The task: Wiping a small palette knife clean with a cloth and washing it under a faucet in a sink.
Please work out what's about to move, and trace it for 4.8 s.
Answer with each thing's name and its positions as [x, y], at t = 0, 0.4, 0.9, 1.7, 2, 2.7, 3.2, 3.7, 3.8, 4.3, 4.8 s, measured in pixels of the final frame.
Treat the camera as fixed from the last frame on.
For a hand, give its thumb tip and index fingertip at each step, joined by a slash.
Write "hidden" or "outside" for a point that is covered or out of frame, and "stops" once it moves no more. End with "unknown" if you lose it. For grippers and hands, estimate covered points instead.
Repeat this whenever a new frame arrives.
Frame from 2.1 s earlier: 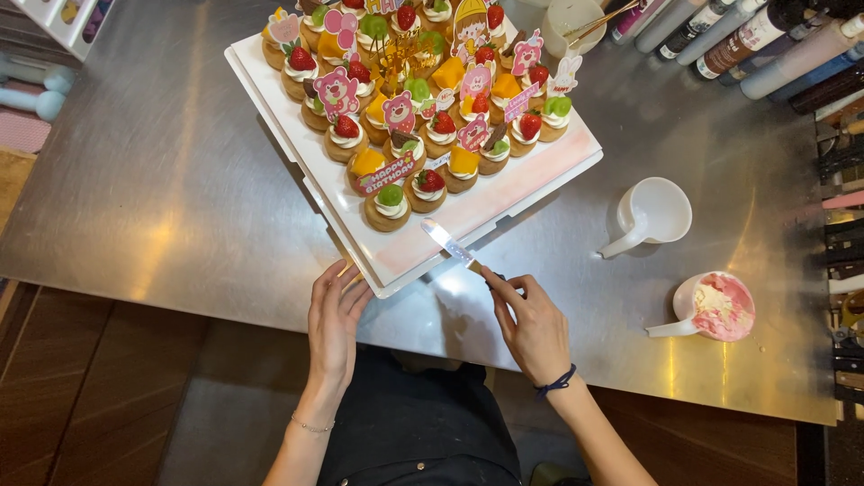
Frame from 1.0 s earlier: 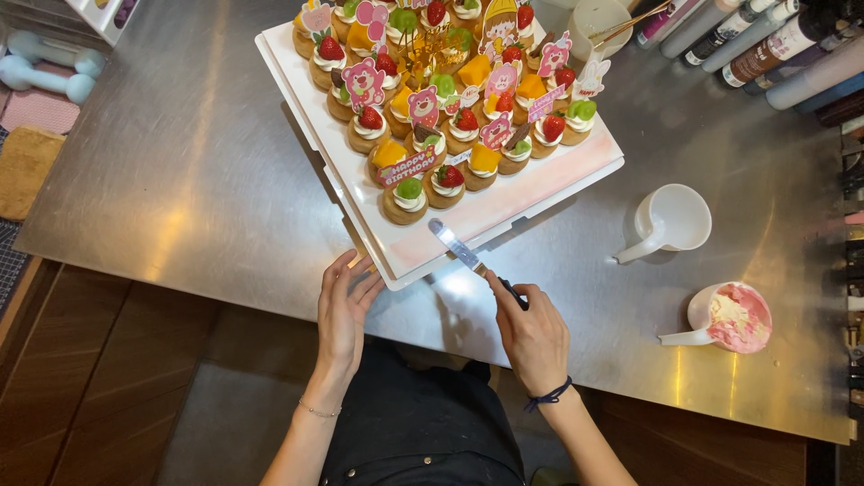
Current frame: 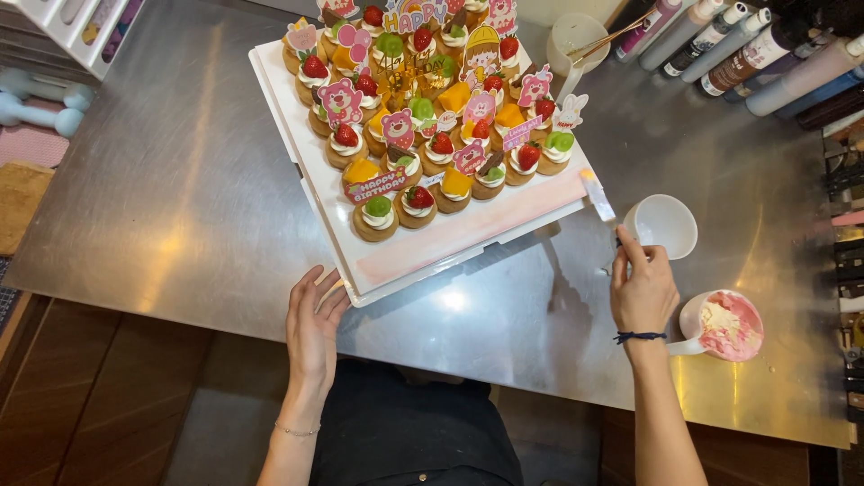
small palette knife with black handle: [612, 225] [605, 219] [557, 236] [453, 280] [404, 314] [593, 303] [650, 262] [582, 198] [584, 212] [574, 228] [555, 237]
white square cake board with decorated cupcakes: [423, 116] [424, 115] [424, 115] [406, 116] [401, 109] [428, 127] [406, 113] [418, 122] [420, 117] [433, 114] [443, 116]
left hand: [307, 285]/[324, 267] [311, 283]/[327, 266] [316, 282]/[333, 266] [323, 287]/[341, 269] [313, 284]/[342, 266] [329, 315]/[338, 292] [324, 257]/[305, 248] [332, 245]/[288, 230] [312, 237]/[272, 221] [307, 234]/[275, 197] [339, 226]/[314, 190]
right hand: [621, 251]/[620, 230] [618, 246]/[616, 225] [572, 265]/[566, 240] [476, 314]/[465, 283] [430, 346]/[416, 314] [575, 327]/[560, 342] [629, 276]/[614, 288] [562, 209]/[554, 218] [564, 218]/[555, 229] [555, 240]/[542, 253] [538, 249]/[523, 262]

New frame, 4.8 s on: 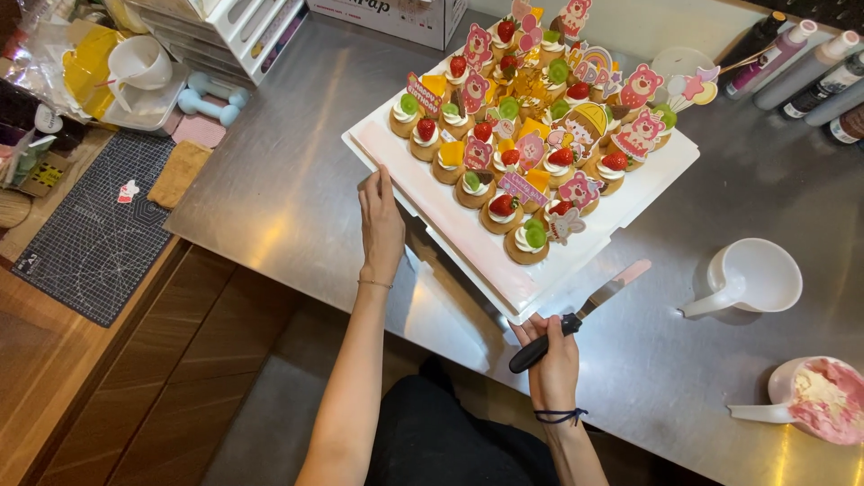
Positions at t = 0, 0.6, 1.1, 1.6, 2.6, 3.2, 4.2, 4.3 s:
small palette knife with black handle: [582, 313] [575, 323] [579, 328] [745, 444] outside outside [646, 351] [646, 352]
white square cake board with decorated cupcakes: [521, 149] [537, 162] [516, 165] [577, 190] [577, 190] [577, 190] [528, 151] [530, 151]
left hand: [388, 207]/[382, 165] [424, 251]/[424, 212] [460, 298]/[463, 259] [645, 398]/[667, 373] outside outside [345, 232]/[358, 222] [347, 231]/[361, 222]
right hand: [559, 317]/[538, 322] [553, 326]/[531, 317] [556, 334]/[539, 337] [713, 439]/[687, 434] outside outside [638, 383]/[656, 368] [637, 384]/[656, 369]

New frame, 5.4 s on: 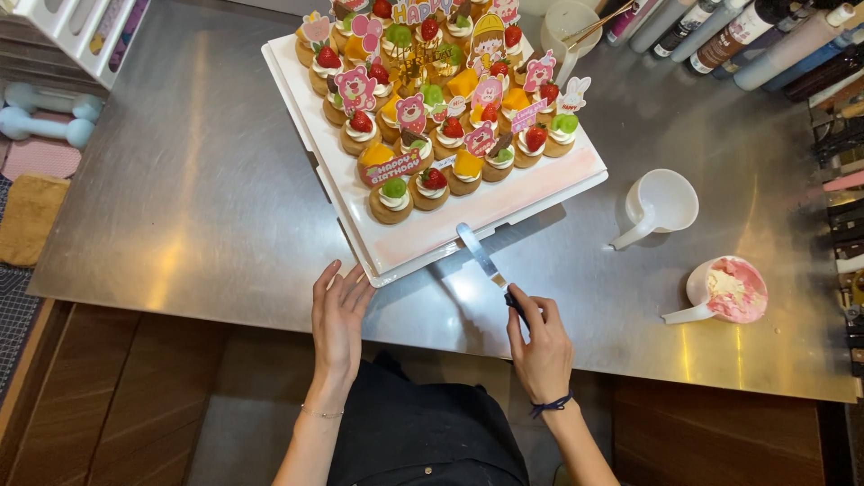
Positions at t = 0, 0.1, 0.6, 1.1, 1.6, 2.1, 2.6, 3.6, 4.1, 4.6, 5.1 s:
small palette knife with black handle: [498, 279] [483, 286] [415, 334] [430, 289] [467, 278] [585, 243] [620, 212] [524, 247] [429, 299] [451, 282] [469, 271]
white square cake board with decorated cupcakes: [435, 108] [432, 107] [419, 112] [433, 111] [438, 114] [454, 120] [455, 115] [443, 106] [428, 104] [435, 109] [441, 111]
left hand: [333, 279]/[340, 260] [335, 280]/[343, 261] [319, 287]/[346, 269] [321, 285]/[344, 265] [320, 286]/[342, 266] [322, 283]/[343, 264] [327, 281]/[344, 261] [334, 281]/[355, 262] [330, 285]/[360, 268] [324, 283]/[353, 264] [320, 282]/[350, 263]
right hand: [512, 312]/[513, 285] [497, 320]/[498, 292] [441, 365]/[434, 334] [448, 321]/[441, 291] [485, 309]/[481, 282] [590, 273]/[596, 252] [628, 236]/[633, 219] [538, 274]/[537, 253] [455, 326]/[449, 296] [473, 310]/[468, 282] [483, 302]/[480, 274]

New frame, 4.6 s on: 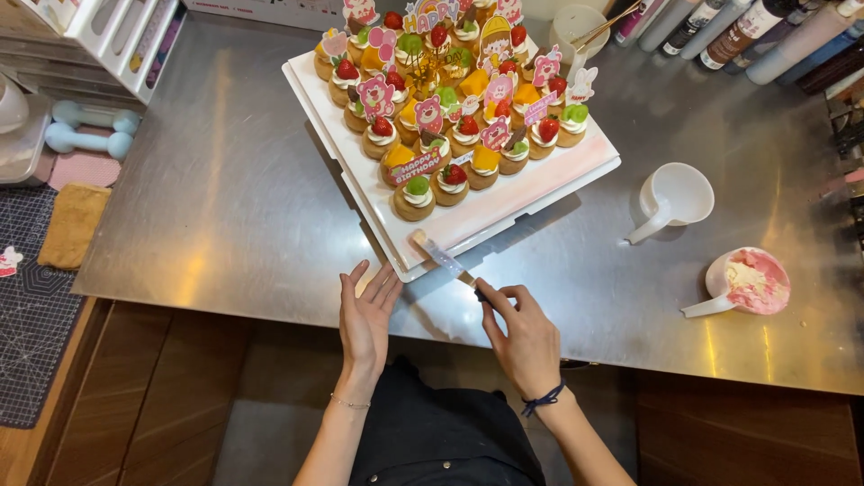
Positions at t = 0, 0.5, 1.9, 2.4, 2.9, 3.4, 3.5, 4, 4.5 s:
small palette knife with black handle: [466, 278] [483, 269] [646, 210] [617, 226] [554, 245] [485, 270] [474, 279] [491, 305] [476, 295]
white square cake board with decorated cupcakes: [451, 112] [458, 115] [475, 119] [483, 116] [471, 114] [447, 110] [447, 109] [448, 115] [452, 116]
left hand: [343, 278]/[370, 262] [339, 277]/[367, 260] [347, 279]/[370, 262] [351, 277]/[375, 260] [352, 277]/[378, 262] [350, 282]/[377, 265] [349, 282]/[379, 266] [330, 288]/[362, 268] [318, 291]/[344, 266]
right hand: [487, 306]/[482, 279] [497, 299]/[493, 272] [655, 232]/[660, 215] [628, 250]/[631, 233] [570, 270]/[569, 249] [504, 297]/[500, 272] [492, 305]/[488, 280] [499, 339]/[502, 309] [492, 323]/[490, 295]

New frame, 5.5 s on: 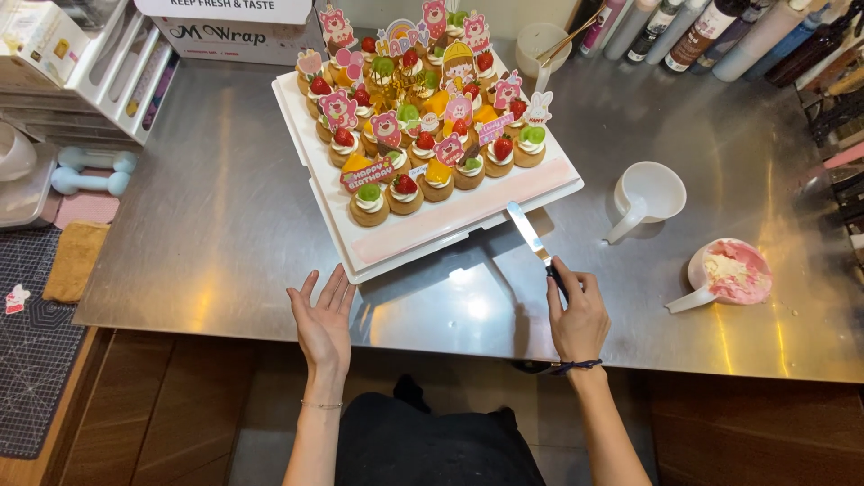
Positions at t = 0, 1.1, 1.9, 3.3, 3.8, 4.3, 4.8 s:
small palette knife with black handle: [543, 255] [595, 247] [600, 232] [530, 243] [492, 260] [452, 282] [426, 299]
white square cake board with decorated cupcakes: [425, 128] [378, 146] [421, 135] [399, 126] [389, 128] [367, 129] [365, 133]
left hand: [288, 291]/[316, 270] [362, 266]/[289, 280] [299, 278]/[298, 268] [307, 277]/[340, 266] [316, 284]/[349, 271] [313, 289]/[350, 274] [301, 295]/[343, 277]
right hand: [550, 280]/[554, 260] [606, 272]/[606, 251] [608, 256]/[613, 234] [540, 265]/[542, 246] [505, 284]/[506, 264] [466, 310]/[464, 284] [443, 328]/[435, 300]

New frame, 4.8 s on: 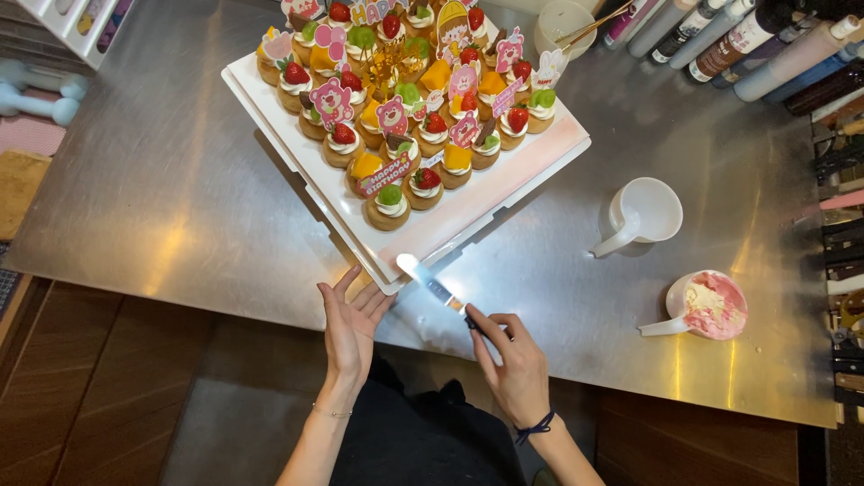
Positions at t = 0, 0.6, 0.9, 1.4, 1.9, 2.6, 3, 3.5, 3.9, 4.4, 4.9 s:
small palette knife with black handle: [455, 305] [473, 293] [504, 282] [556, 261] [624, 249] [579, 250] [534, 259] [488, 278] [447, 308] [424, 289] [466, 274]
white square cake board with decorated cupcakes: [405, 108] [431, 111] [433, 109] [437, 113] [443, 117] [431, 113] [411, 113] [394, 112] [380, 115] [391, 116] [404, 114]
left hand: [319, 286]/[362, 265] [310, 287]/[349, 264] [304, 288]/[344, 264] [294, 289]/[334, 264] [291, 290]/[329, 266] [298, 292]/[336, 268] [311, 298]/[350, 273] [320, 299]/[360, 276] [317, 303]/[355, 277] [314, 301]/[355, 275] [311, 299]/[352, 273]
right hand: [470, 338]/[465, 308] [491, 325]/[486, 295] [518, 314]/[517, 286] [568, 292]/[569, 268] [629, 276]/[635, 257] [590, 277]/[593, 255] [548, 286]/[548, 263] [504, 306]/[503, 280] [467, 335]/[462, 307] [444, 317]/[438, 289] [482, 303]/[477, 276]

